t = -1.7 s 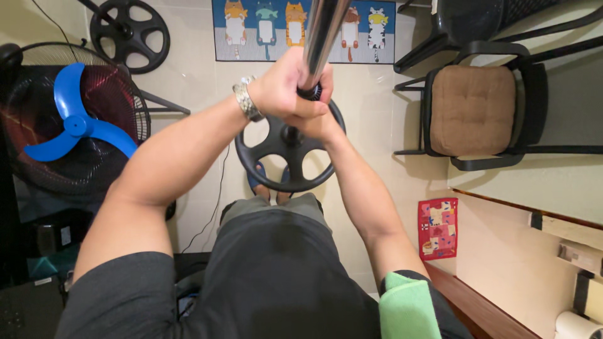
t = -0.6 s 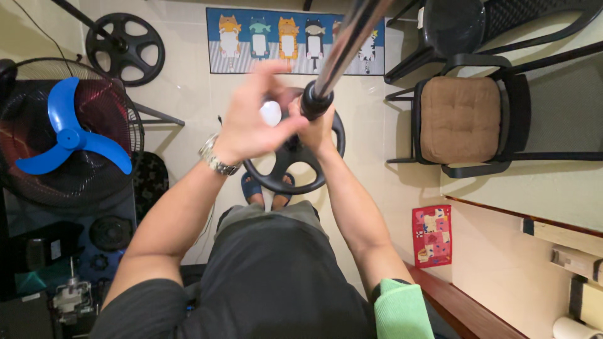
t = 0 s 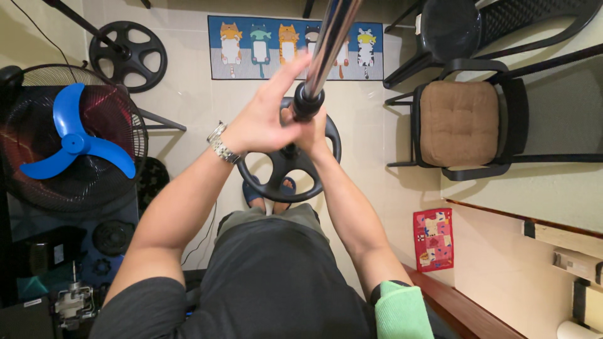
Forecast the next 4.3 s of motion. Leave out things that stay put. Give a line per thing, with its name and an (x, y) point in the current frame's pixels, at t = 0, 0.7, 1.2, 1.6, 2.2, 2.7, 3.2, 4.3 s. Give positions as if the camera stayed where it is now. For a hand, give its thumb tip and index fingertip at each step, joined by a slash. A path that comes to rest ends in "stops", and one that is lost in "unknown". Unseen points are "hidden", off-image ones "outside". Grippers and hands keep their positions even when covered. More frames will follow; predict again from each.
chrome and black fan stand with round base: (301, 118) (292, 124) (281, 135) (287, 135) (295, 138) (297, 122) (290, 126) (307, 111)
left hand: (305, 120)/(304, 50) (307, 98)/(309, 49) (319, 45)/(306, 51) (317, 50)/(300, 50) (309, 62)/(315, 50) (288, 86)/(311, 38) (304, 127)/(295, 130) (298, 151)/(294, 111)
right hand: (285, 111)/(293, 111) (275, 117)/(282, 116) (267, 112)/(273, 101) (274, 103)/(278, 98) (274, 109)/(279, 106) (280, 112)/(288, 108) (276, 113)/(287, 106) (309, 81)/(325, 75)

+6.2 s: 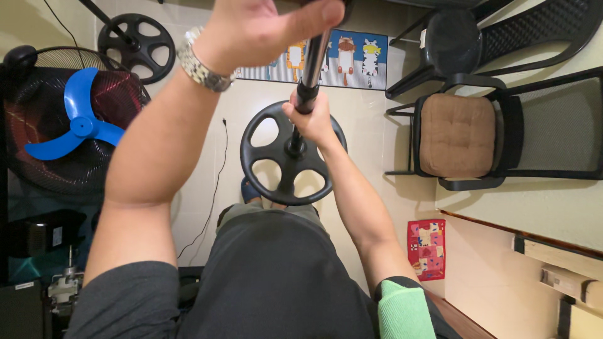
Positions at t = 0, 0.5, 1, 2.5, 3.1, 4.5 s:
chrome and black fan stand with round base: (303, 108) (297, 109) (302, 107) (299, 116) (291, 124) (291, 108)
right hand: (284, 106)/(295, 107) (275, 104)/(285, 106) (277, 99)/(287, 101) (275, 111)/(283, 102) (268, 114)/(274, 114) (271, 110)/(274, 113)

